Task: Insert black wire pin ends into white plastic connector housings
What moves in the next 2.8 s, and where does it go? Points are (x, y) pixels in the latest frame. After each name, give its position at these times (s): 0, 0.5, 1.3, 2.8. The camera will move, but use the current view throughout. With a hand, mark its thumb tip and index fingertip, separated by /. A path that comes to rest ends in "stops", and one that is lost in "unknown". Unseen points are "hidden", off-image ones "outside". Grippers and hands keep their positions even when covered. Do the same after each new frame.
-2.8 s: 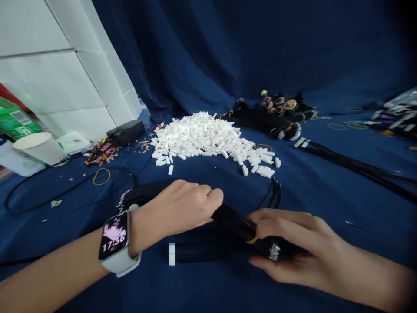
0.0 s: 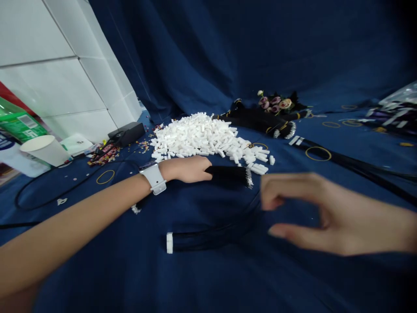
large bundle of black wires with metal pins: (192, 176) (195, 186) (195, 187) (188, 184)
white connector with attached black wires: (170, 243) (171, 250) (162, 237) (188, 227)
left hand: (217, 179)/(208, 180) (220, 189)/(211, 189) (221, 190)/(210, 168) (190, 225)/(194, 223)

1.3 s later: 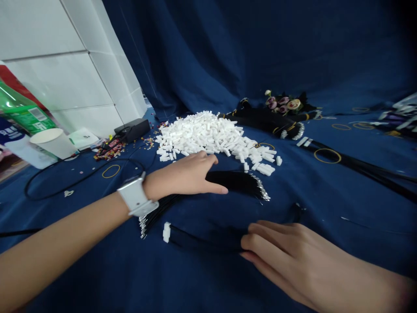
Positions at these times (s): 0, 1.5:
white connector with attached black wires: (167, 232) (195, 224)
left hand: (228, 189)/(217, 167) (195, 222)/(200, 220)
right hand: (251, 249)/(252, 259) (224, 193)/(206, 188)

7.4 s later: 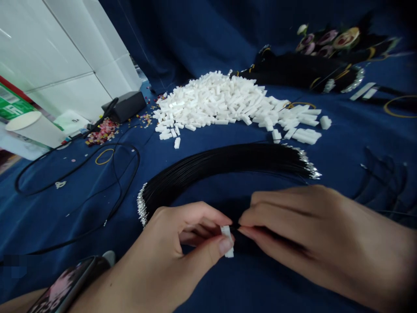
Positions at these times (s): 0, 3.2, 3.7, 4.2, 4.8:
white connector with attached black wires: (227, 241) (217, 222) (219, 227) (220, 231) (219, 236)
left hand: (232, 231)/(241, 230) (220, 216)/(218, 217) (220, 219)/(222, 224) (225, 224)/(224, 224) (224, 230)/(227, 231)

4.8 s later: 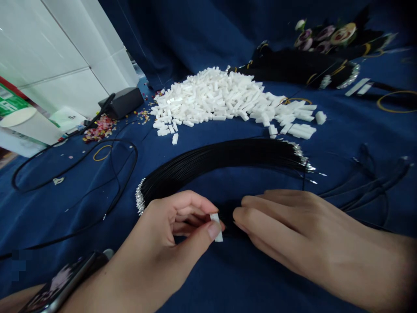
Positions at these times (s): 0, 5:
white connector with attached black wires: (216, 227) (209, 214)
left hand: (221, 221)/(224, 222) (212, 208)/(210, 211)
right hand: (248, 222)/(251, 239) (251, 208)/(249, 228)

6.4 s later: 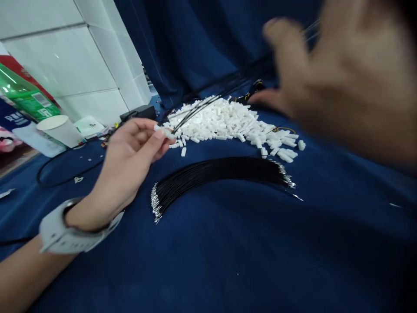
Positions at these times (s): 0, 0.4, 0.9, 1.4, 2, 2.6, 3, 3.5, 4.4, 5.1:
large bundle of black wires with metal pins: (218, 169) (212, 172) (228, 200) (230, 197) (225, 194) stops
white connector with attached black wires: (165, 132) (173, 156) (175, 157) (182, 162) (177, 176) (179, 176) stops
single black wire with metal pin: hidden hidden hidden hidden (204, 169) (207, 173) (207, 175) (208, 178) (207, 180) (192, 178)
left hand: (166, 131)/(160, 130) (179, 154)/(173, 154) (179, 155)/(175, 155) (187, 160)/(183, 161) (180, 173)/(177, 172) (183, 177)/(177, 174) (183, 177)/(178, 175) (183, 176)/(179, 175) stops
right hand: (261, 97)/(249, 33) (197, 187)/(200, 166) (216, 211)/(217, 197) (203, 217)/(203, 229) (210, 166)/(206, 172) (214, 168)/(217, 176) (213, 173)/(215, 180) (213, 176)/(218, 183) (212, 177)/(218, 185) (198, 178)/(200, 182)

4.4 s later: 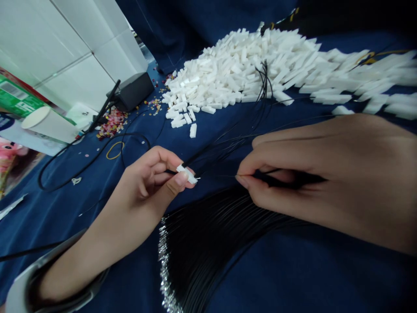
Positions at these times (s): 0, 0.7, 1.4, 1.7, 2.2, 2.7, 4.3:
single black wire with metal pin: (236, 177) (207, 175) hidden hidden hidden hidden hidden
single black wire with metal pin: hidden hidden hidden (223, 232) (234, 191) (228, 146) (220, 169)
left hand: (194, 175)/(185, 173) (196, 173)/(189, 172) (194, 171)/(188, 169) (197, 167)/(192, 160) (198, 174)/(189, 167) (193, 170)/(187, 164) (202, 179)/(193, 176)
right hand: (246, 173)/(257, 185) (218, 175)/(222, 182) (222, 239)/(232, 245) (227, 210)/(244, 232) (239, 179)/(241, 187) (226, 140)/(238, 150) (228, 162)/(238, 173)

